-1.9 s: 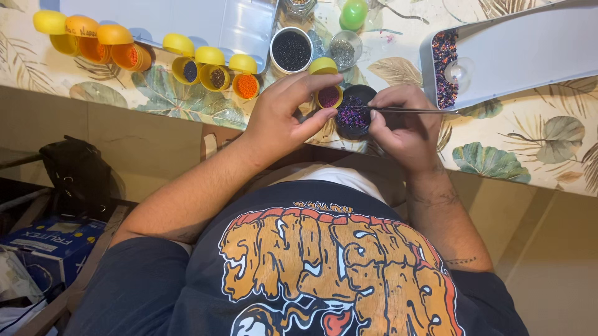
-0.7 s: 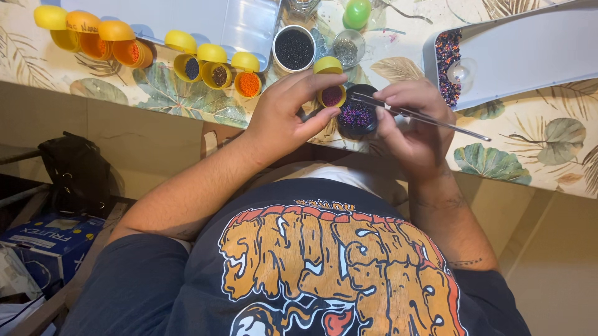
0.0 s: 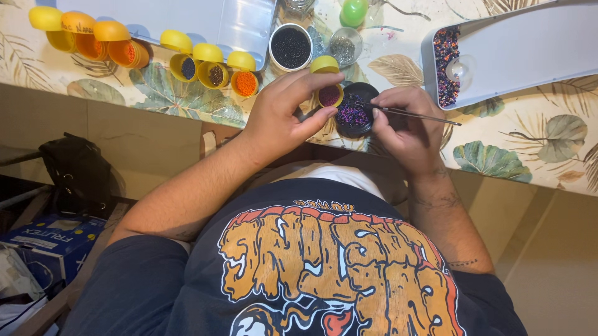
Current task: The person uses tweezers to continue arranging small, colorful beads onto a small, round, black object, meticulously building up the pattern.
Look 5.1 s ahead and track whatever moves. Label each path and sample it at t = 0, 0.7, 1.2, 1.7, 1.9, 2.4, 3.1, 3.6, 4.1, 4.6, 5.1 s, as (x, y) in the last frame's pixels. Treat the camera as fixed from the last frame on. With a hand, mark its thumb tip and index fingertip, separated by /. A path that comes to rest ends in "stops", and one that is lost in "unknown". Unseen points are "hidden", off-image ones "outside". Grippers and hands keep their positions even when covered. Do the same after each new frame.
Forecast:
long metal tweezers: (407, 114) (407, 115) (427, 115) (419, 118) (413, 118) (416, 119) (414, 119) (412, 119) (424, 120) (414, 119) (413, 121)
right hand: (371, 105)/(381, 106) (363, 104)/(373, 106) (388, 105)/(397, 108) (381, 109)/(389, 112) (379, 109)/(388, 110) (383, 107)/(390, 109) (380, 107)/(388, 109) (363, 109)/(375, 110) (387, 107)/(397, 110) (376, 111)/(386, 114) (375, 114)/(385, 116)

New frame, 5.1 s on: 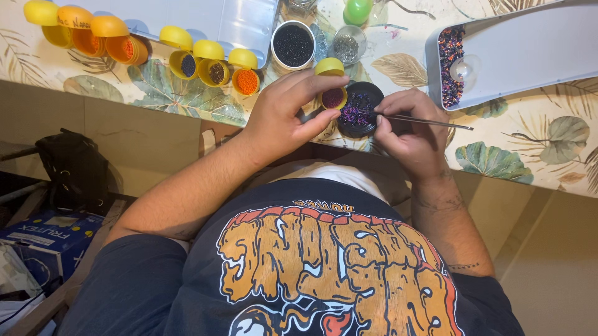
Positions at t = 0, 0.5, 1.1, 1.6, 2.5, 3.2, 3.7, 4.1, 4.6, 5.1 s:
long metal tweezers: (416, 120) (416, 121) (413, 121) (417, 121) (426, 119) (420, 123) (413, 123) (411, 123) (434, 116) (419, 119)
right hand: (377, 113)/(387, 114) (379, 111)/(389, 114) (366, 107)/(380, 108) (379, 112)/(389, 115) (378, 107)/(394, 108) (379, 113)/(391, 115) (375, 114)/(386, 116) (374, 114)/(384, 117) (384, 102)/(400, 105) (377, 105)/(390, 108)

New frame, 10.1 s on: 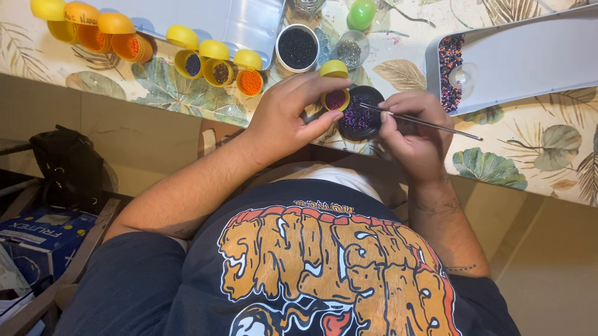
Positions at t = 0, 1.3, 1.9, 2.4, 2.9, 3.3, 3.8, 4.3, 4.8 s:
long metal tweezers: (420, 122) (404, 121) (431, 122) (420, 124) (407, 130) (405, 129) (415, 127) (410, 128) (406, 130)
right hand: (381, 109)/(392, 110) (368, 112)/(377, 114) (385, 108)/(401, 110) (380, 112)/(392, 112) (372, 119)/(382, 121) (371, 119)/(379, 119) (377, 116)/(388, 118) (368, 113)/(382, 114) (372, 117)/(382, 122)

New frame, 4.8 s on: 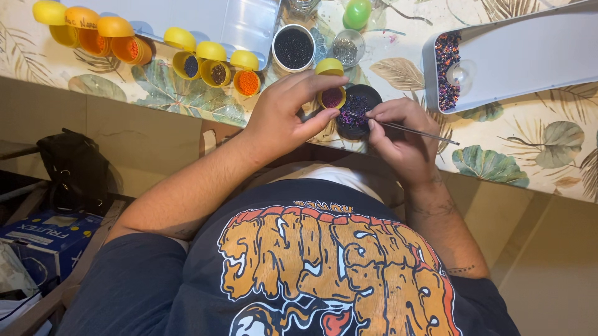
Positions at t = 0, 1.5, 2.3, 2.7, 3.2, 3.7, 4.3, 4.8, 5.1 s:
right hand: (370, 116)/(380, 121) (372, 110)/(385, 110) (369, 115)/(380, 116) (366, 116)/(375, 117) (366, 117)/(373, 117) (366, 107)/(381, 108) (368, 118)/(378, 121) (364, 118)/(372, 121) (368, 116)/(376, 117)

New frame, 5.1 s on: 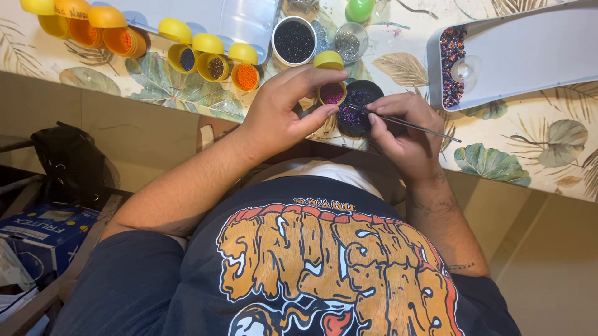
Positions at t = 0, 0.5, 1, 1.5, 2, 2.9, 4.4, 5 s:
long metal tweezers: (405, 123) (401, 126) (429, 120) (415, 120) (403, 122) (408, 116) (400, 122) (411, 121)
right hand: (370, 112)/(379, 113) (365, 116)/(373, 118) (380, 109)/(397, 109) (375, 109)/(387, 112) (366, 113)/(375, 116) (362, 105)/(377, 104) (367, 112)/(375, 113) (367, 107)/(383, 109)

